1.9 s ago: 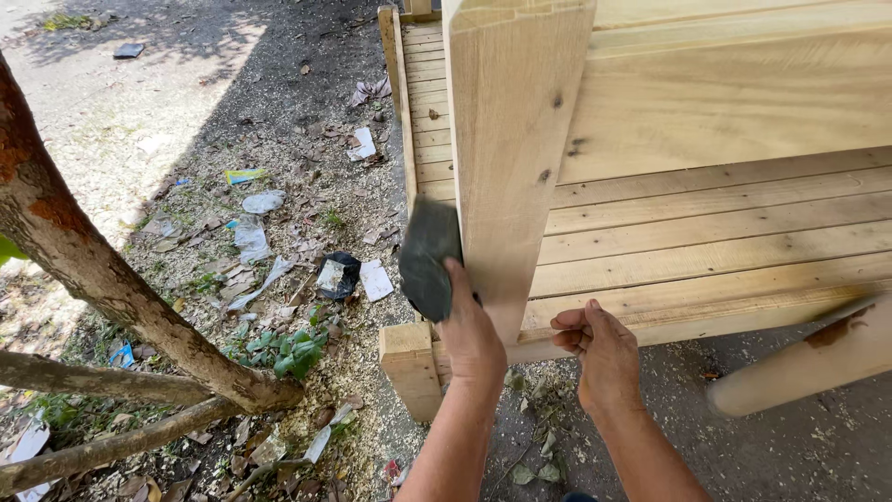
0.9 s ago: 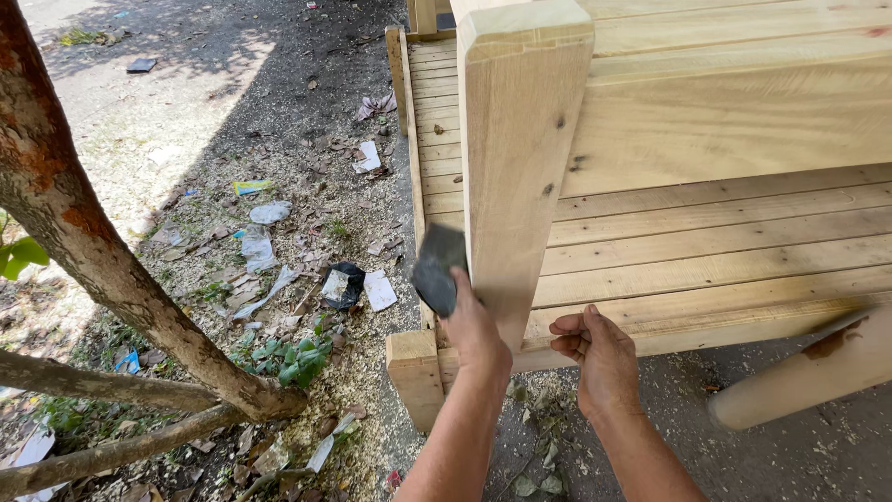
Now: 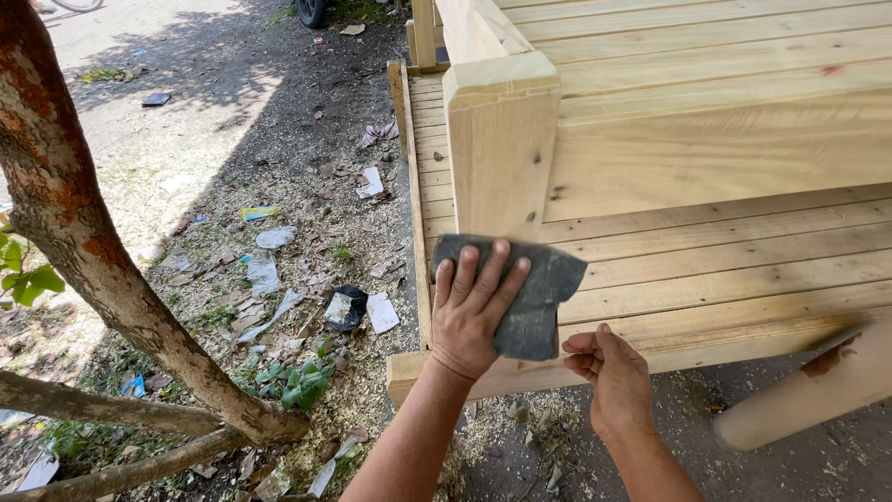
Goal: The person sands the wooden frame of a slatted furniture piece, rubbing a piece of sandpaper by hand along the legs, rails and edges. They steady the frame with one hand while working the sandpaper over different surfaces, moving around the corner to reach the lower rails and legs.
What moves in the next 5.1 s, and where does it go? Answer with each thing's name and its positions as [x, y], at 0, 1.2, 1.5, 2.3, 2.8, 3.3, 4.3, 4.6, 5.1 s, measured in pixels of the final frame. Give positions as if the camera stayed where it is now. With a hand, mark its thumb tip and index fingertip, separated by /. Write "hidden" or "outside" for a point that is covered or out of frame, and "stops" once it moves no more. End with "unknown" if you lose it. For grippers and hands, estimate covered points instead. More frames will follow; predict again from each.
dark gray sandpaper sheet: [519, 293] [501, 339] [514, 260] [501, 350] [515, 322] [525, 298] [519, 217] [497, 340] [528, 267]
left hand: [514, 280]/[532, 235] [502, 341]/[535, 309] [511, 282]/[530, 238] [501, 353]/[529, 322] [523, 331]/[545, 297] [518, 317]/[542, 278] [511, 253]/[526, 204] [494, 340]/[528, 311] [538, 283]/[570, 236]
right hand: [605, 327]/[578, 343] [620, 324]/[591, 339] [612, 323]/[582, 338] [603, 323]/[574, 339] [624, 325]/[594, 340] [625, 327]/[595, 342] [610, 308]/[579, 323] [627, 300]/[596, 316] [618, 303]/[587, 321]

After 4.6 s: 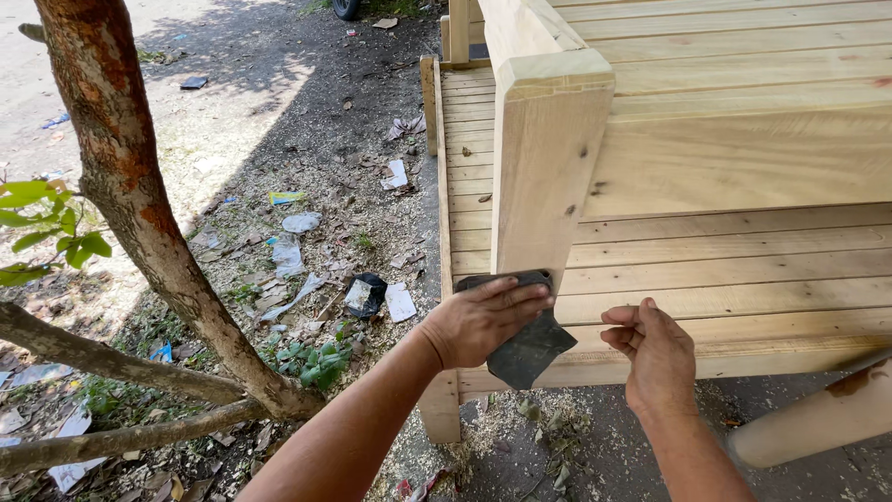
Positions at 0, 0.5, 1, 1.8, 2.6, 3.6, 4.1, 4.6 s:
dark gray sandpaper sheet: [520, 332] [558, 261] [580, 169] [622, 123] [531, 311] [524, 378] [529, 381] [535, 379]
left hand: [516, 332]/[552, 305] [567, 278]/[602, 234] [573, 181]/[617, 128] [617, 144]/[657, 62] [528, 331]/[556, 291] [507, 380]/[522, 355] [515, 383]/[531, 355] [523, 382]/[533, 359]
right hand: [652, 303]/[618, 316] [642, 306]/[610, 321] [635, 311]/[603, 325] [636, 312]/[606, 327] [660, 320]/[628, 333] [652, 318]/[622, 331] [650, 318]/[621, 330] [645, 318]/[615, 330]

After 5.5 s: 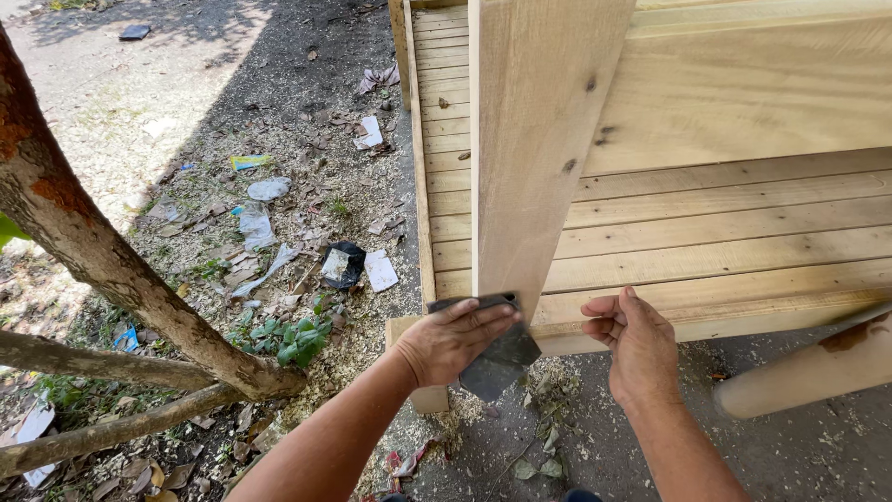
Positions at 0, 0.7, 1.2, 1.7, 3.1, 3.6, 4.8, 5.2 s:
dark gray sandpaper sheet: [491, 349] [504, 369] [507, 374] [515, 371] [552, 313] [596, 292] [554, 391] [558, 282]
left hand: [488, 362]/[510, 333] [491, 371]/[517, 338] [496, 375]/[510, 346] [502, 372]/[524, 339] [528, 322]/[552, 285] [567, 314]/[550, 306] [587, 334]/[589, 318] [588, 163]/[588, 94]
right hand: [630, 288]/[598, 305] [625, 291]/[597, 308] [636, 294]/[606, 310] [640, 295]/[609, 310] [652, 297]/[623, 310] [670, 295]/[638, 310] [568, 344]/[565, 340] [571, 285]/[578, 248]

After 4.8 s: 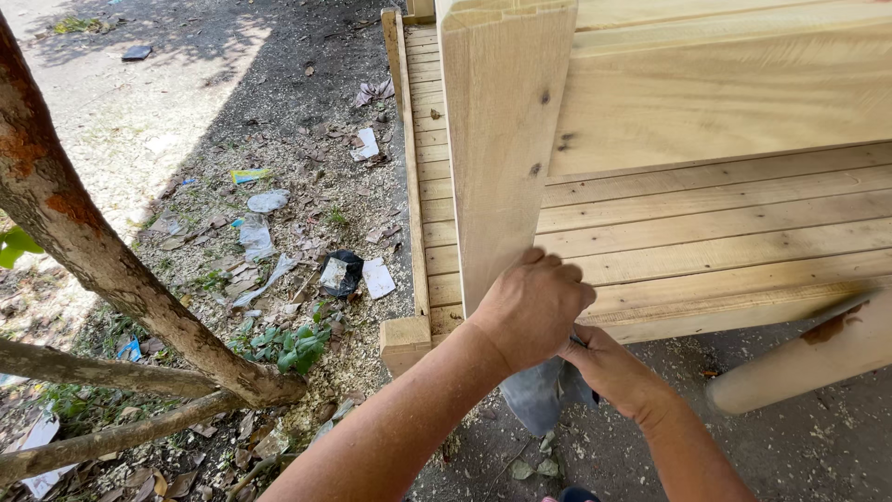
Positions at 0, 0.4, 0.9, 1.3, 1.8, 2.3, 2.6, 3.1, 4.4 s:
dark gray sandpaper sheet: [541, 382] [542, 279] [538, 300] [555, 264] [538, 289] [541, 287] [520, 328] stops
left hand: [568, 325]/[569, 311] [558, 167]/[553, 106] [551, 220]/[562, 178] [539, 217]/[562, 176] [535, 221]/[560, 177] [539, 232]/[556, 187] [532, 233]/[555, 190] [522, 242]/[554, 202] [518, 238]/[555, 203]
right hand: [554, 338]/[553, 336] [554, 281]/[560, 247] [555, 230]/[528, 217] [552, 223]/[521, 228] [548, 248]/[523, 246] [549, 257]/[525, 257] [532, 297]/[518, 290] [533, 309]/[516, 306] [537, 306]/[518, 313]

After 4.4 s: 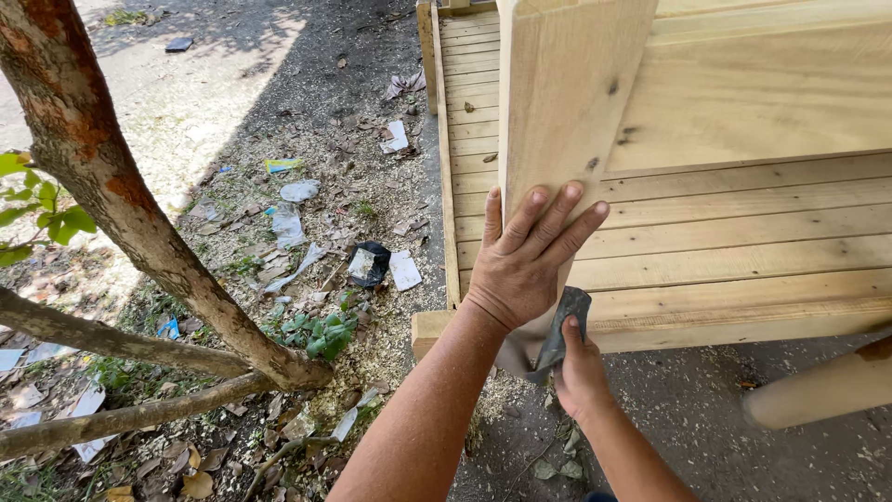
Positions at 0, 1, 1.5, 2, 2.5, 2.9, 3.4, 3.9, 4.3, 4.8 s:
dark gray sandpaper sheet: [556, 335] [557, 307] [558, 306] [568, 340] [615, 299] [611, 301] [455, 307] [521, 347] [527, 336] [407, 250]
left hand: [561, 238]/[604, 203] [565, 246]/[601, 204] [565, 248]/[602, 205] [534, 276]/[580, 234] [625, 391]/[604, 313] [607, 376]/[605, 281] [444, 346]/[416, 274] [481, 351]/[515, 290] [519, 344]/[528, 330] [424, 270]/[444, 268]
right hand: [574, 307]/[552, 314] [581, 260]/[549, 258] [583, 248]/[553, 244] [591, 308]/[566, 314] [656, 299]/[622, 290] [644, 290]/[594, 284] [674, 264]/[596, 248] [552, 303]/[548, 288] [533, 312]/[550, 267] [606, 273]/[604, 257]

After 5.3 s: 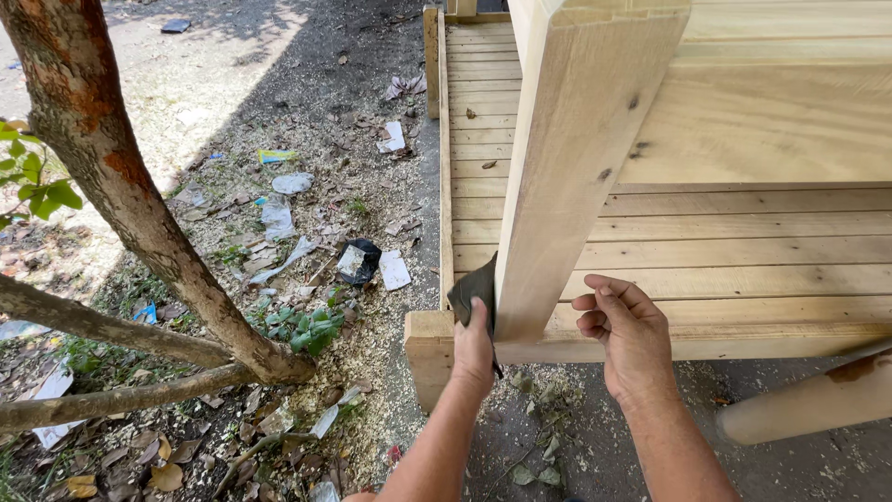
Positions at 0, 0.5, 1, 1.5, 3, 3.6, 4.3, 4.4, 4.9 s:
dark gray sandpaper sheet: [475, 296] [481, 282] [479, 286] [490, 225] [488, 113] [501, 36] outside [487, 79] [482, 114]
left hand: [478, 282]/[491, 289] [492, 255]/[496, 274] [482, 266]/[495, 266] [502, 205]/[516, 206] [513, 77]/[526, 72] [507, 21]/[531, 41] outside [512, 46]/[518, 38] [498, 89]/[507, 81]
right hand: [602, 290]/[588, 285] [587, 289]/[574, 284] [595, 292]/[573, 291] [596, 293]/[570, 296] [595, 284]/[566, 288] [807, 29]/[763, 44] [767, 25]/[747, 80] [767, 20]/[747, 80] [761, 21]/[740, 73]

